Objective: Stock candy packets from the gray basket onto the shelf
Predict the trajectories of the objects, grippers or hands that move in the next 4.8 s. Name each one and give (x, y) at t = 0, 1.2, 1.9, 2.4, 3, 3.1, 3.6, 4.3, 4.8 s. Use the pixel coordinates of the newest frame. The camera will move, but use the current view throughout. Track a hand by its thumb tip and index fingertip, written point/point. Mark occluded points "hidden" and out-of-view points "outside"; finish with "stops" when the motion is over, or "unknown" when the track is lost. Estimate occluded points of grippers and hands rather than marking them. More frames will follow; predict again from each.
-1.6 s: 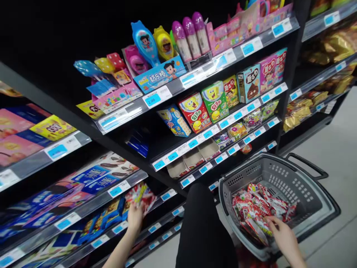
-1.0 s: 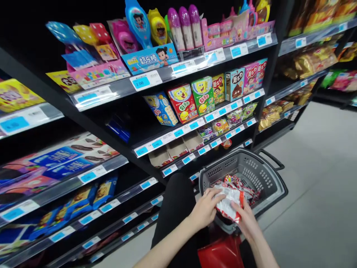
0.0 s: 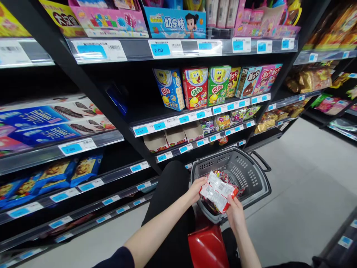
red and white candy packet: (218, 191) (222, 187) (223, 194) (224, 193) (224, 188) (226, 192) (224, 193) (225, 199) (226, 195)
left hand: (210, 180)/(211, 181) (214, 190)/(214, 175) (214, 190)/(214, 189) (216, 189)/(213, 188) (212, 189)/(216, 187) (215, 188)/(215, 192) (215, 187)/(213, 189) (219, 194)/(222, 188) (219, 196)/(220, 184)
right hand: (229, 194)/(226, 190) (235, 197)/(239, 185) (240, 198)/(238, 198) (240, 195)/(239, 199) (240, 197)/(240, 194) (239, 196)/(240, 199) (237, 197)/(240, 206) (241, 200)/(247, 184) (238, 199)/(237, 197)

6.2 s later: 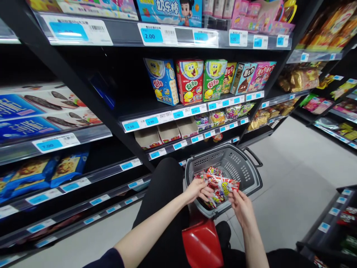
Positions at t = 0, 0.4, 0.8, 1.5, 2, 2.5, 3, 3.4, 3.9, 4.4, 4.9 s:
red and white candy packet: (221, 186) (220, 190) (222, 193) (222, 190) (220, 190) (212, 189) (205, 192) (209, 190) (211, 190) hidden hidden
purple and white candy packet: hidden hidden hidden hidden hidden hidden hidden hidden hidden (224, 179) (219, 190)
left hand: (209, 183)/(209, 188) (210, 184)/(203, 192) (208, 183)/(211, 185) (208, 189)/(210, 186) (210, 186)/(211, 175) (197, 178)/(196, 171) (200, 127)/(201, 122) unknown
right hand: (233, 192)/(232, 190) (233, 191)/(231, 193) (240, 193)/(235, 191) (240, 194)/(236, 193) (231, 191)/(231, 185) (216, 189)/(215, 187) (210, 192)/(207, 191) (215, 198)/(212, 196) (215, 191)/(212, 189) (230, 180)/(225, 176) (227, 189)/(224, 184)

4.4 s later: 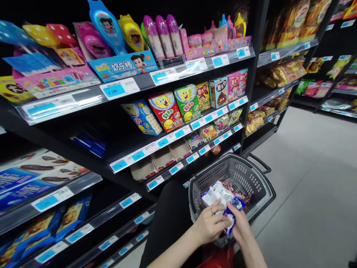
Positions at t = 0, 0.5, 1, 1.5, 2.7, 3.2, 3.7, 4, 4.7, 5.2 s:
purple and white candy packet: (222, 203) (220, 216) (207, 242) (218, 209) (222, 209) (224, 210) (218, 213) (221, 211) (220, 214) (221, 215)
left hand: (225, 227)/(235, 224) (209, 213)/(208, 191) (211, 219)/(212, 201) (210, 213)/(211, 198) (210, 206)/(210, 211) (214, 212)/(216, 200) (211, 222)/(218, 201) (212, 214)/(209, 189) (211, 208)/(213, 209) (212, 208)/(212, 206)
right hand: (228, 203)/(225, 197) (227, 214)/(225, 207) (221, 221)/(222, 208) (232, 217)/(233, 209) (236, 213)/(240, 219) (226, 216)/(231, 226) (232, 217)/(239, 197) (233, 218)/(234, 204) (232, 221)/(232, 212) (235, 214)/(238, 217)

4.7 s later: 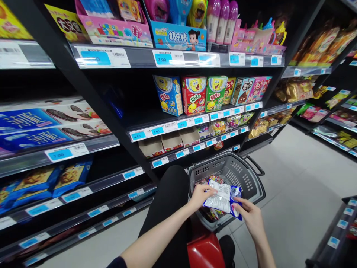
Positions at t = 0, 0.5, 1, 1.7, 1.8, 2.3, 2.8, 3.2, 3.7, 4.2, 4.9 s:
purple and white candy packet: (223, 198) (224, 199) (224, 191) (228, 197) (229, 194) (226, 199) (227, 199) (223, 202) (223, 204) (226, 209) (222, 213)
left hand: (216, 192)/(217, 193) (217, 192)/(215, 191) (212, 196)/(219, 191) (216, 192)/(211, 200) (214, 188)/(214, 197) (217, 192)/(217, 192) (217, 190)/(217, 192) (212, 184)/(211, 191) (222, 198)/(220, 194) (217, 202)/(225, 213) (220, 214)/(219, 211)
right hand: (234, 205)/(234, 198) (237, 199)/(239, 203) (248, 201)/(244, 194) (242, 200)/(238, 201) (243, 200)/(239, 199) (239, 201)/(244, 191) (238, 200)/(238, 198) (233, 198)/(233, 193) (227, 199)/(228, 198) (234, 212)/(232, 206) (228, 207)/(226, 206)

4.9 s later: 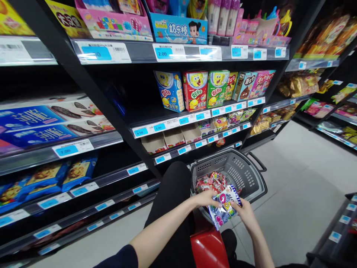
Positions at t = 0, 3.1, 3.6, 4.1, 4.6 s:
purple and white candy packet: hidden (202, 132) (230, 194) (229, 200) (218, 199)
left hand: (222, 207)/(221, 205) (200, 130)/(199, 130) (227, 217)/(233, 202) (219, 196)/(217, 177) (214, 202)/(219, 188)
right hand: (230, 201)/(228, 200) (215, 198)/(214, 195) (231, 194)/(225, 189) (233, 195)/(230, 188) (244, 195)/(238, 187)

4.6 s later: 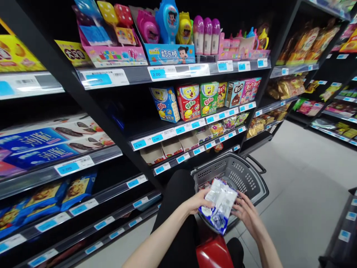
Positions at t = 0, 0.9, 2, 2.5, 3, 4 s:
purple and white candy packet: (219, 205) (225, 200) (229, 198) stops
left hand: (215, 208)/(220, 194) (217, 196)/(217, 184) (212, 198)/(219, 191) (218, 192)/(212, 200) (216, 191)/(215, 196) (220, 198)/(220, 185)
right hand: (244, 199)/(238, 191) (238, 206)/(236, 199) (245, 200)/(241, 195) (241, 201)/(246, 211) (239, 199)/(244, 210) (236, 202)/(236, 195)

